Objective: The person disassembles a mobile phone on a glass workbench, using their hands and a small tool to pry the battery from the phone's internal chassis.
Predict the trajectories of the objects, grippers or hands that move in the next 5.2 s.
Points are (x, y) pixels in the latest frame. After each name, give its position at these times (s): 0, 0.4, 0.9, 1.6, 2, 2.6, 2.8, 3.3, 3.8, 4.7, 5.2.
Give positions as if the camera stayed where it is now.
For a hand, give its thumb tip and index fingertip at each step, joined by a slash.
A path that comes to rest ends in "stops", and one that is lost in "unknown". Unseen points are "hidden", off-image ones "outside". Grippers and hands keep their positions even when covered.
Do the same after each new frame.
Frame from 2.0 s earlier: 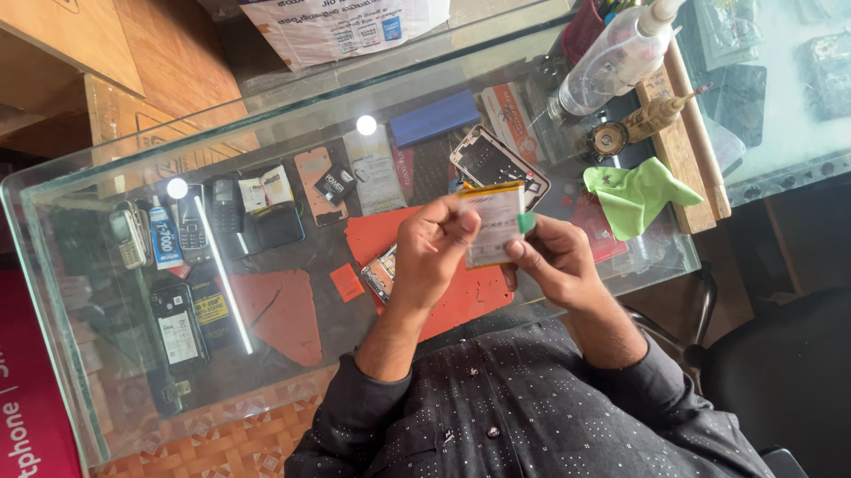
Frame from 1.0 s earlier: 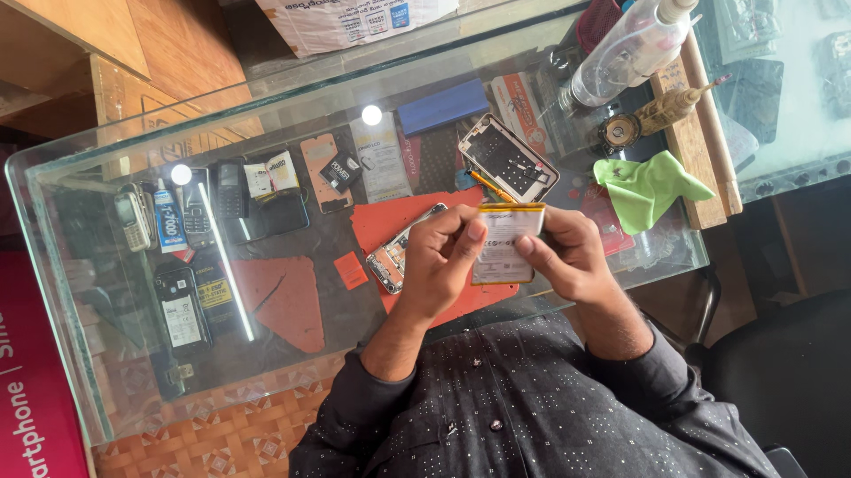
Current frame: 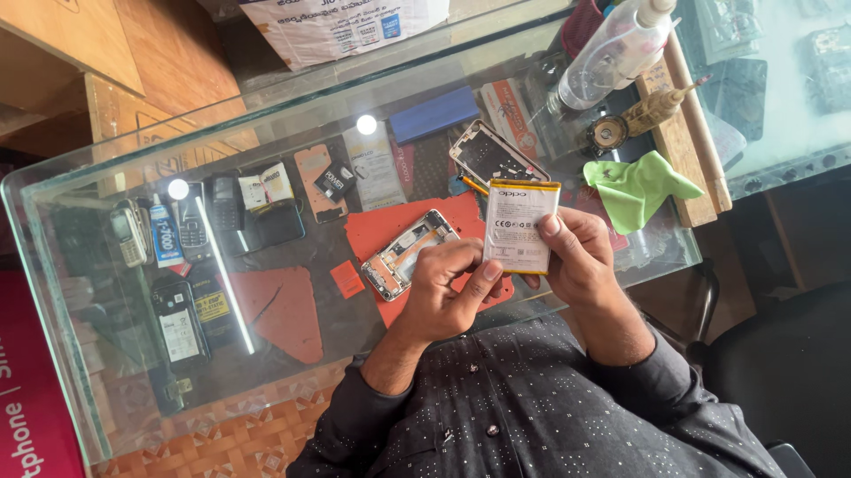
silver phone battery with yellow edges: (520, 227) (525, 234) (545, 237) (521, 261) (518, 252) (513, 242) (515, 240) (543, 258) (574, 238) (573, 223) (564, 234)
left hand: (500, 263)/(495, 283) (513, 267)/(505, 278) (544, 244)/(541, 268) (523, 233)/(518, 257) (515, 222)/(516, 252) (512, 213)/(504, 241) (507, 212)/(505, 242) (552, 218)/(555, 243) (562, 254)/(561, 262) (558, 236)/(564, 255) (547, 232)/(547, 242)
right hand: (554, 220)/(519, 227) (548, 229)/(524, 229) (555, 244)/(529, 257) (538, 245)/(508, 240) (541, 235)/(512, 245) (531, 220)/(508, 235) (572, 220)/(521, 231) (560, 238)/(541, 245) (630, 235)/(580, 226) (573, 257)/(554, 259) (566, 267)/(548, 265)

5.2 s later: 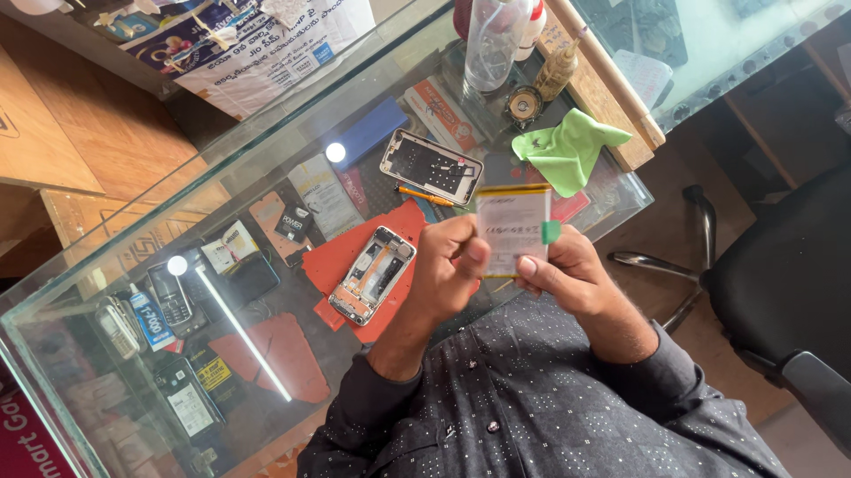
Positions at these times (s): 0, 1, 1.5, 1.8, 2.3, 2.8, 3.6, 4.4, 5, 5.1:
silver phone battery with yellow edges: (513, 231) (507, 241) (506, 248) (499, 246) (505, 262) (507, 274) (490, 238) (425, 242) (410, 233) (408, 245)
open phone chassis: (374, 275) (374, 275) (374, 275) (374, 275) (374, 275) (374, 275) (374, 275) (374, 275) (335, 296) (332, 296)
left hand: (490, 238)/(499, 243) (500, 231)/(499, 228) (482, 231)/(490, 244) (479, 231)/(490, 235) (480, 260)/(486, 233) (480, 258)/(487, 244) (466, 228)/(476, 226) (427, 261)/(432, 268) (391, 310)/(340, 274) (384, 310)/(337, 271)
right hand: (527, 261)/(511, 262) (514, 235)/(499, 223) (523, 234)/(523, 231) (519, 236)/(518, 229) (502, 265)/(526, 250) (508, 277)/(534, 255) (508, 225)/(499, 214) (436, 249)/(443, 243) (407, 261)/(399, 204) (411, 267)/(388, 217)

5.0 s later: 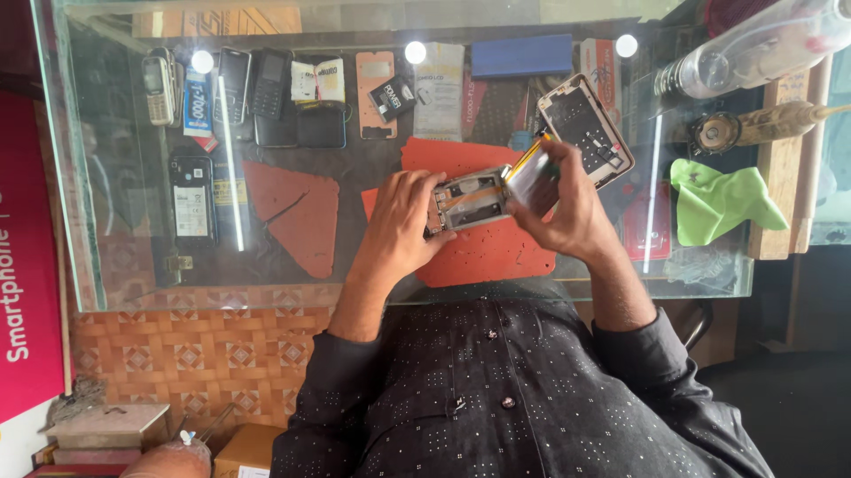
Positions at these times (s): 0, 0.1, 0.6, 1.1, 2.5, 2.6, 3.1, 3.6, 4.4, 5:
silver phone battery with yellow edges: (535, 179) (527, 190) (548, 185) (528, 195) (528, 195) (528, 195) (528, 195) (525, 209) (512, 198) (501, 193)
open phone chassis: (465, 202) (463, 200) (458, 167) (458, 202) (486, 204) (489, 200) (467, 194) (445, 180) (502, 181) (490, 177)
left hand: (459, 239)/(440, 176) (452, 235)/(439, 170) (434, 166)/(410, 140) (420, 166)/(466, 153) (507, 201)/(494, 147) (503, 195)/(497, 148) (491, 174)/(478, 152) (440, 176)/(435, 146) (491, 199)/(494, 156) (493, 196)/(485, 151)
right hand: (511, 204)/(544, 143) (509, 212)/(530, 150) (524, 206)/(562, 149) (508, 206)/(525, 180) (519, 191)/(531, 190) (525, 189)/(535, 188) (570, 170)/(560, 168) (519, 215)/(541, 193) (534, 208)/(547, 182) (529, 213)/(533, 181)

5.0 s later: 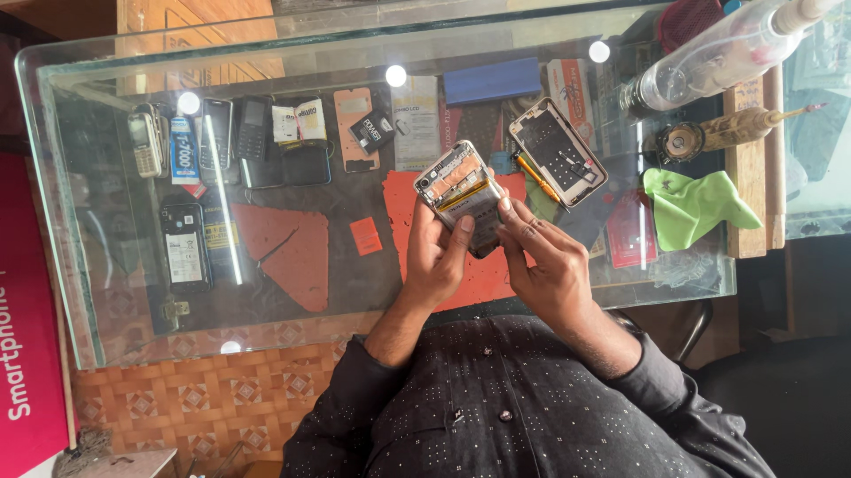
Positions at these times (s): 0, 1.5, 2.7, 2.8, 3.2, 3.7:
silver phone battery with yellow edges: (475, 215) (521, 235) (524, 234) (523, 233) (523, 229) (528, 234)
open phone chassis: (467, 200) (518, 223) (524, 222) (523, 221) (522, 219) (527, 224)
left hand: (468, 218)/(458, 178) (507, 253)/(500, 202) (511, 258)/(509, 199) (510, 255)/(507, 200) (510, 257)/(501, 200) (514, 260)/(508, 203)
right hand: (504, 231)/(503, 201) (505, 232)/(512, 197) (513, 243)/(518, 200) (510, 240)/(517, 196) (508, 239)/(514, 193) (519, 245)/(526, 206)

